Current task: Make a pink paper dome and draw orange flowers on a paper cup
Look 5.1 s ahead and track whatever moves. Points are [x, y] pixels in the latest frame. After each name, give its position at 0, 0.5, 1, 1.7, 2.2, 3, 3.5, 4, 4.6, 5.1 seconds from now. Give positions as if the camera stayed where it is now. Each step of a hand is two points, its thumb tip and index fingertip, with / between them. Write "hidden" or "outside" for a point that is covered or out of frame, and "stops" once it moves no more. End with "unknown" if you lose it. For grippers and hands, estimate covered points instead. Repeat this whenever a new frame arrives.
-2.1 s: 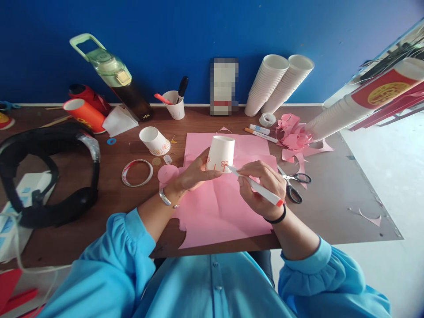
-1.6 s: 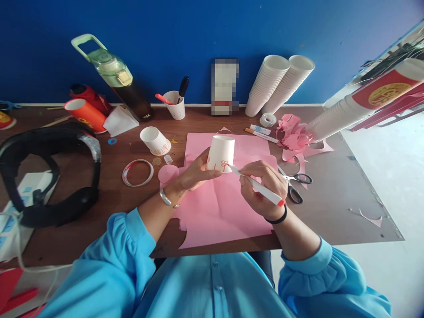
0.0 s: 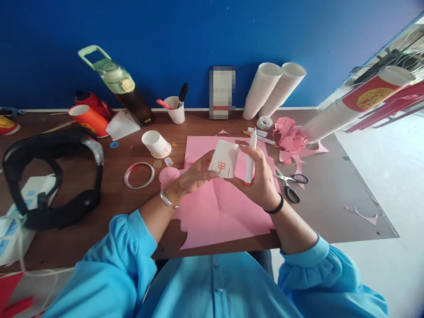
white marker with orange tip: [251, 157] [249, 154] [254, 156] [257, 190] [251, 190] stops
left hand: [219, 174]/[228, 154] [225, 177]/[229, 153] [225, 173]/[225, 153] [227, 175]/[225, 156] stops
right hand: [227, 173]/[239, 147] [227, 172]/[237, 143] [236, 167]/[247, 139] [241, 181]/[239, 179] [240, 180]/[236, 181] [239, 180]/[234, 180] [238, 179]/[233, 180] [239, 178]/[234, 180] stops

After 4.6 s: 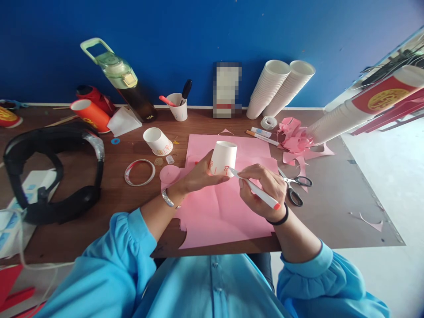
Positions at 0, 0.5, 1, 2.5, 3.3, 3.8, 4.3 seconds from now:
white marker with orange tip: [256, 190] [256, 190] [257, 190] [272, 177] [251, 156] [250, 156] [247, 157]
left hand: [233, 177]/[227, 156] [231, 176]/[227, 156] [230, 175]/[227, 155] [224, 173]/[225, 149] [224, 178]/[230, 152] [224, 175]/[231, 155] [228, 178]/[232, 153]
right hand: [244, 178]/[239, 178] [244, 179]/[238, 179] [246, 178]/[241, 178] [257, 172]/[254, 161] [229, 175]/[241, 147] stops

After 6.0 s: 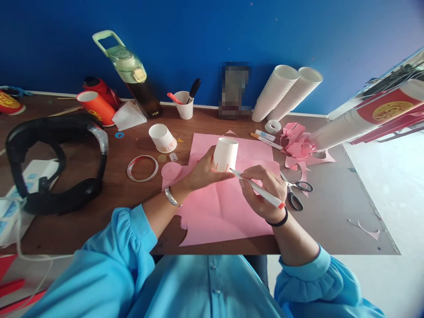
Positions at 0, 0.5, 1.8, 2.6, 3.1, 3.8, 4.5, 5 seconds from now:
white marker with orange tip: [259, 189] [253, 193] stops

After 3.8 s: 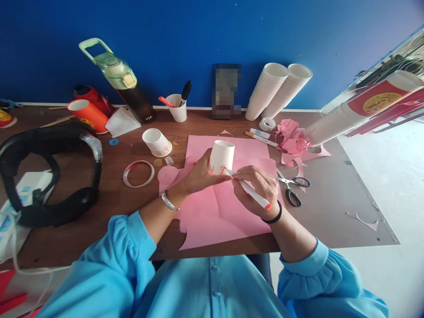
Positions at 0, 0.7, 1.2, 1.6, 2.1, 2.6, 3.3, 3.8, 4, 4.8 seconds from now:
white paper cup with orange flowers: [222, 157] [221, 157] [221, 157] [221, 157] [219, 156] [219, 154] [225, 161] [213, 150] stops
white marker with orange tip: [250, 191] [251, 190] [249, 191] [249, 192] [269, 182] [253, 163] [247, 163] [252, 161] [251, 162] [244, 165]
left hand: [233, 177]/[223, 155] [233, 176]/[223, 154] [231, 175]/[222, 154] [234, 177]/[223, 155] [233, 174]/[223, 152] [226, 173]/[226, 153] [230, 182]/[229, 154] [206, 166]/[222, 151] [204, 165]/[221, 150] [218, 169]/[216, 147]
right hand: [237, 178]/[233, 180] [239, 177]/[234, 180] [237, 178]/[232, 180] [236, 178]/[230, 181] [252, 174]/[249, 167] [236, 173]/[243, 152] [224, 178]/[236, 156] [232, 167]/[243, 151] [234, 166]/[241, 153] [232, 169]/[233, 158]

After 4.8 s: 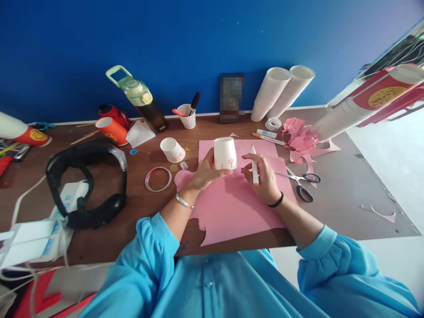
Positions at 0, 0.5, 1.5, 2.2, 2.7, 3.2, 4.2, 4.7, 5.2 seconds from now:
white paper cup with orange flowers: [225, 154] [232, 160] [226, 146] [230, 151] [230, 155] [233, 157] stops
white marker with orange tip: [254, 165] [253, 162] [246, 155] [260, 146] [248, 156] [251, 156] [282, 184] [278, 179] [276, 166]
left hand: [231, 171]/[226, 150] [238, 178]/[232, 153] [239, 164]/[226, 142] [244, 164]/[224, 145] [244, 169]/[233, 147] [243, 175]/[237, 150] [246, 174]/[237, 152] [241, 175]/[241, 153] [231, 176]/[239, 158]
right hand: [243, 169]/[243, 159] [244, 166]/[244, 155] [239, 160]/[238, 149] [248, 145]/[249, 140] [234, 169]/[240, 149] [240, 167]/[243, 150] [268, 183]/[259, 162] [262, 173]/[260, 168] [263, 167]/[264, 154]

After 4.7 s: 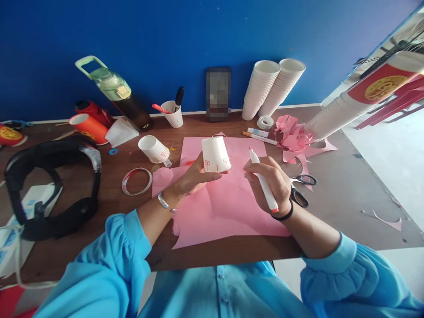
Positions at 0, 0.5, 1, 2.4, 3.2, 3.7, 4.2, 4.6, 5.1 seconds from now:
white paper cup with orange flowers: [215, 155] [214, 158] [223, 163] [227, 176] stops
white marker with orange tip: [264, 181] [263, 166] [260, 158] [255, 159] [270, 176] [254, 182] [254, 187] [234, 174] [251, 148]
orange marker cap: [189, 163] [189, 163] [189, 163] [189, 163] [211, 166] [216, 177] [220, 182] [209, 174] [235, 142]
left hand: [224, 177]/[227, 152] [211, 178]/[225, 159] [226, 179]/[223, 155] [219, 229]/[217, 193] [209, 167]/[210, 164] [217, 178]/[217, 176] [218, 183]/[220, 182] [209, 175]/[209, 175] [169, 165]/[175, 163]
right hand: [247, 175]/[243, 168] [248, 167]/[248, 152] [254, 163]/[249, 144] [246, 161]/[244, 145] [255, 174]/[256, 172] [237, 184]/[240, 181] [236, 188]/[237, 182] [247, 172]/[246, 171] [261, 153]/[258, 148]

